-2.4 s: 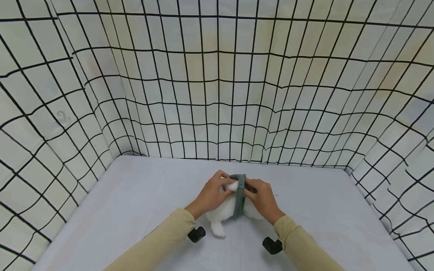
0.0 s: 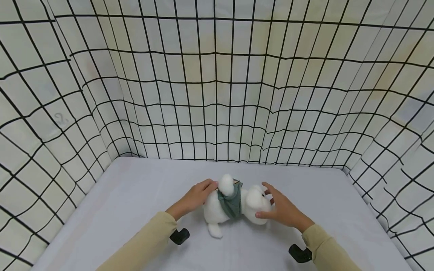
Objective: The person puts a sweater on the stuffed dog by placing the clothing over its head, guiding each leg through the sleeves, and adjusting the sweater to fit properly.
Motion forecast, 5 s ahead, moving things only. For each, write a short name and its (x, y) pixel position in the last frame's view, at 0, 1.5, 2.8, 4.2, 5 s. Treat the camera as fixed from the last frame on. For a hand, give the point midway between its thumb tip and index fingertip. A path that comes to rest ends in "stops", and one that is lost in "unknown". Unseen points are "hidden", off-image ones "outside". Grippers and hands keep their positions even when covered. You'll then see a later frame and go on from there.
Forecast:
white stuffed dog: (234, 204) (246, 186) (249, 186) (248, 185) (238, 182)
small green sweater: (231, 202) (243, 186) (248, 190) (246, 193) (240, 190)
left hand: (210, 186) (223, 195) (231, 202) (230, 195) (226, 190)
right hand: (249, 197) (242, 167) (252, 203) (249, 192) (239, 192)

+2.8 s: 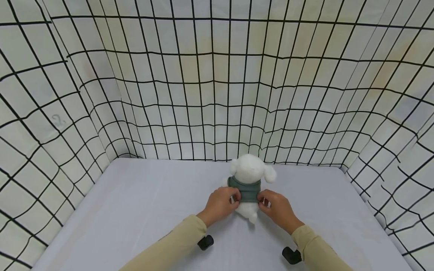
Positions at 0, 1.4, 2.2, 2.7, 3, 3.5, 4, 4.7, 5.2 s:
white stuffed dog: (248, 186) (246, 184) (236, 181) (222, 181) (222, 181) (223, 175) (232, 177) (244, 163) (241, 163)
small green sweater: (246, 190) (245, 193) (238, 190) (225, 186) (225, 187) (226, 178) (234, 177) (247, 166) (241, 170)
left hand: (230, 202) (229, 194) (224, 189) (213, 184) (212, 184) (215, 178) (222, 181) (219, 169) (223, 171)
right hand: (250, 202) (248, 191) (237, 191) (219, 198) (235, 188) (238, 185) (231, 186) (242, 177) (239, 181)

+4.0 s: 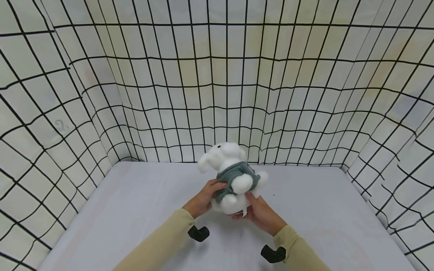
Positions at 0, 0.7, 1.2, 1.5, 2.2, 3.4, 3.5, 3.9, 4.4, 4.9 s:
white stuffed dog: (232, 178) (244, 164) (240, 165) (238, 167) (241, 168) (241, 175) (241, 175) (239, 177) (239, 183) (241, 173)
small green sweater: (234, 178) (246, 167) (240, 171) (239, 173) (240, 178) (240, 184) (241, 184) (238, 185) (238, 188) (239, 188)
left hand: (222, 182) (218, 170) (222, 172) (221, 176) (220, 175) (222, 181) (222, 181) (220, 181) (219, 184) (217, 184)
right hand: (231, 187) (242, 178) (239, 182) (238, 182) (241, 177) (245, 184) (246, 184) (244, 186) (246, 188) (246, 191)

